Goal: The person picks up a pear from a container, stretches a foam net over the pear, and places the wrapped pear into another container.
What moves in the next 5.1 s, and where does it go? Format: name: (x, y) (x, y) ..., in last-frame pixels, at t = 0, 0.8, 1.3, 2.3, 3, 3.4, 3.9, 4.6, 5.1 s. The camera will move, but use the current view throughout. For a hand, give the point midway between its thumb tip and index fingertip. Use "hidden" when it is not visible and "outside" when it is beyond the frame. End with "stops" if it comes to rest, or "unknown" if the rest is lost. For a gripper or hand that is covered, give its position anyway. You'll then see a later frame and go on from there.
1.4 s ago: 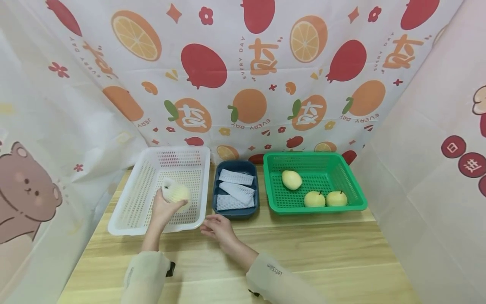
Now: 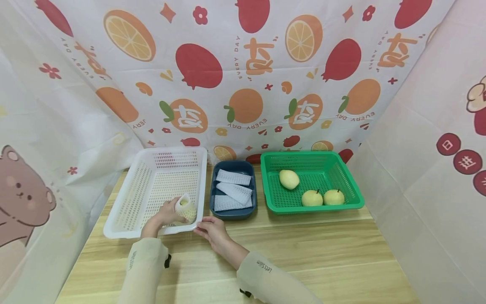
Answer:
right hand: (184, 223) (184, 223) (184, 223) (214, 212) (282, 187) (305, 189) (302, 195) (296, 195) (289, 192)

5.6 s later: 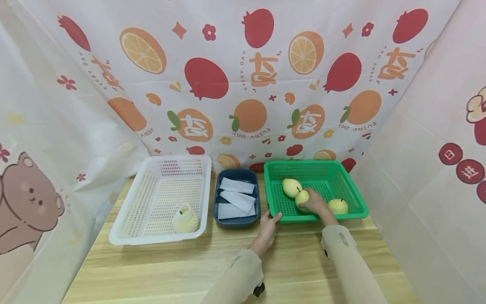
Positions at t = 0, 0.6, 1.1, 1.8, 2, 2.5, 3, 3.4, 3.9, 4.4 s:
yellow pear: (303, 199) (294, 192) (277, 200) (256, 218) (252, 223) (243, 236) (241, 243) stops
left hand: (265, 211) (258, 203) (260, 201) (242, 217) (237, 223) (229, 237) (228, 244) (228, 245) (227, 242) (204, 222)
right hand: (290, 197) (281, 190) (265, 196) (246, 216) (242, 222) (232, 236) (230, 244) (230, 244) (231, 243) (234, 241)

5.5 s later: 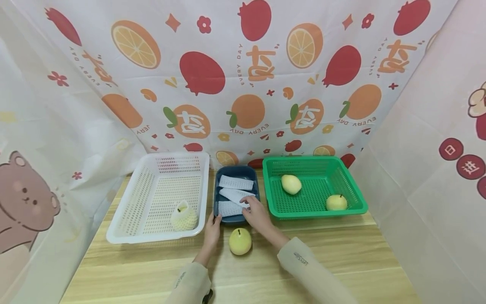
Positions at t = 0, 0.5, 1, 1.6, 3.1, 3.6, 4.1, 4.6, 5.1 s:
white foam net sleeve: (237, 198) (236, 197) (237, 197) (237, 197) (234, 186) (240, 191) (246, 200) (241, 205) (247, 215)
right hand: (229, 207) (227, 204) (231, 207) (232, 205) (231, 197) (232, 207) stops

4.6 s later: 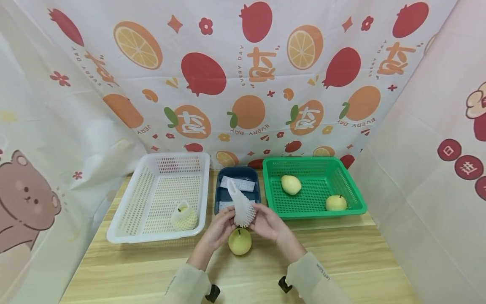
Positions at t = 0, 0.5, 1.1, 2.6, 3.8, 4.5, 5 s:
white foam net sleeve: (241, 205) (247, 215) (242, 221) (241, 234) (242, 240) stops
left hand: (224, 211) (230, 209) (222, 212) (216, 225) (217, 233) (221, 231) (219, 234)

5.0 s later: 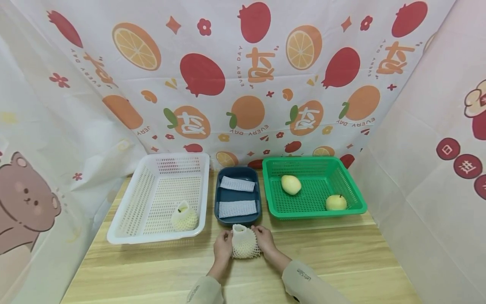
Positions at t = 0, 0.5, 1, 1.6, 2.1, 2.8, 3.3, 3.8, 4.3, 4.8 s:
yellow pear: (244, 242) (244, 242) (244, 242) (244, 242) (245, 241) (241, 217) (244, 210) stops
white foam net sleeve: (244, 241) (244, 242) (244, 242) (245, 243) (244, 239) (240, 215) (244, 208) stops
left hand: (219, 234) (220, 234) (218, 235) (219, 235) (232, 239) (226, 209) (226, 198) stops
right hand: (239, 231) (240, 231) (241, 232) (244, 233) (243, 236) (242, 213) (237, 208) stops

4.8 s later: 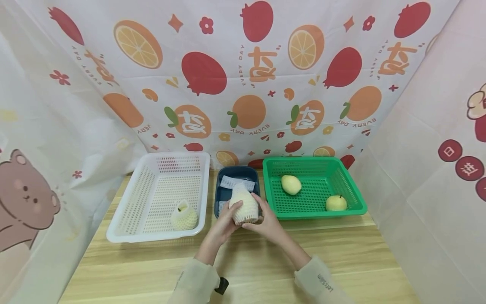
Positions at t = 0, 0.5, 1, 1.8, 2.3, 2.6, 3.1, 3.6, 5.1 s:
left hand: (227, 200) (231, 201) (230, 202) (229, 207) (233, 205) (231, 205) (229, 204) (231, 205) (227, 211)
right hand: (235, 208) (238, 208) (237, 209) (244, 204) (245, 202) (244, 201) (245, 202) (245, 202) (240, 209)

